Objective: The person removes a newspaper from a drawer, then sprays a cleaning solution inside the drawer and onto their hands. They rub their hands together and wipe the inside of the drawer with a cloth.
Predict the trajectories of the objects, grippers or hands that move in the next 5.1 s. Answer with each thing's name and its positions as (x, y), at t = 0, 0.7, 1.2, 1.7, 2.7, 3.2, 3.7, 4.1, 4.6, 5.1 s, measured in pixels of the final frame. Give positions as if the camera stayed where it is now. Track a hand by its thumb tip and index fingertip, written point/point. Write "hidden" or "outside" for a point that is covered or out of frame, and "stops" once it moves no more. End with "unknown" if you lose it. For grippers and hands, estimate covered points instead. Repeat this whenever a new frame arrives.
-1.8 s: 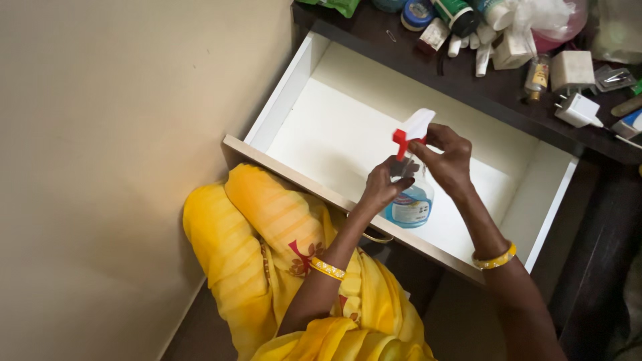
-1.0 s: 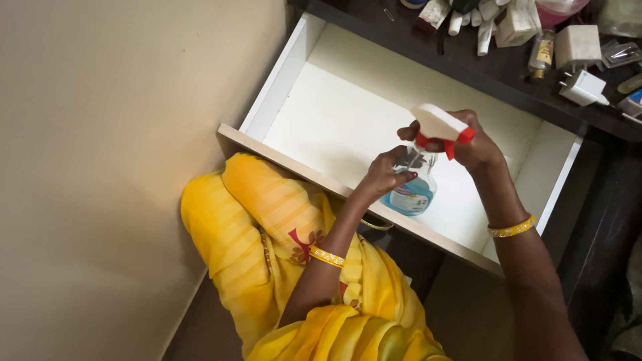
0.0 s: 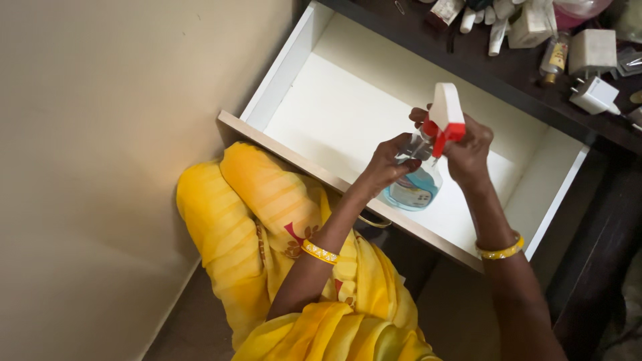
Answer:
clear bottle of blue cleaner: (413, 180) (423, 185) (402, 165) (417, 145) (412, 153) (411, 154) (413, 162) (411, 165) (370, 132) (343, 115)
white and red spray nozzle with tube: (445, 115) (488, 111) (430, 96) (614, 73) (424, 115) (428, 120) stops
khaki cloth: hidden hidden hidden hidden hidden outside outside outside outside (421, 127)
left hand: (420, 165)/(422, 147) (424, 166)/(432, 143) (414, 145)/(410, 111) (423, 163)/(419, 123) (412, 165)/(413, 126) (411, 168)/(416, 135) (415, 175)/(416, 141) (416, 176)/(415, 142) (383, 142)/(367, 112) (358, 124)/(338, 94)
right hand: (426, 133)/(429, 103) (464, 128)/(450, 96) (416, 104)/(418, 92) (572, 84)/(568, 65) (421, 127)/(427, 127) (525, 130)/(553, 131) outside outside outside (477, 96)/(466, 91)

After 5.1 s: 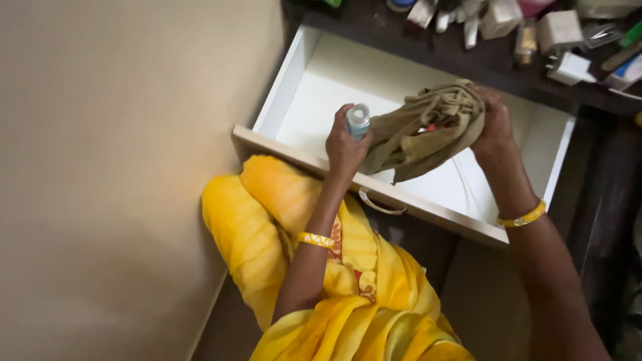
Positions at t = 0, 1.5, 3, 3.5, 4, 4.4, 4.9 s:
clear bottle of blue cleaner: (357, 122) (347, 137) (347, 137) (347, 137) (347, 137) (347, 137) (352, 145)
khaki cloth: (429, 125) (418, 154) (417, 154) (440, 148) (432, 155) (424, 169) (415, 151)
left hand: (371, 131)/(349, 106) (417, 159)/(406, 129) (422, 140)/(418, 139) (402, 157)/(405, 159) (426, 153)/(421, 151) (416, 147)/(419, 149) (368, 161)/(348, 146)
right hand: (477, 90)/(465, 87) (431, 118)/(426, 125) (439, 134)/(433, 133) (485, 107)/(475, 113) (460, 121)/(447, 128) (434, 148)/(416, 146) (415, 108)/(425, 103)

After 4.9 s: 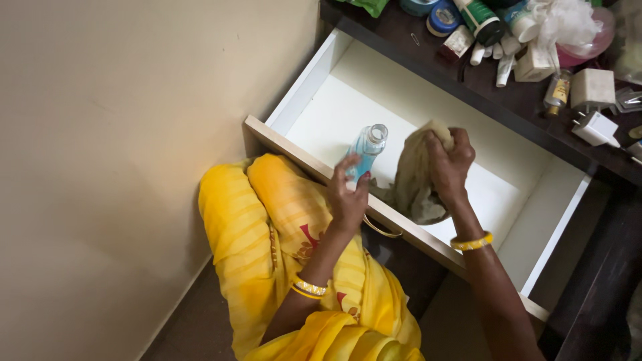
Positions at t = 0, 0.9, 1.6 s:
clear bottle of blue cleaner: (364, 155) (387, 150) (396, 142)
khaki cloth: (419, 175) (413, 155) (446, 155)
left hand: (371, 174)/(355, 154) (396, 168)/(395, 116) (393, 178)/(405, 109)
right hand: (430, 134)/(440, 131) (430, 127)/(438, 111) (492, 129)/(479, 124)

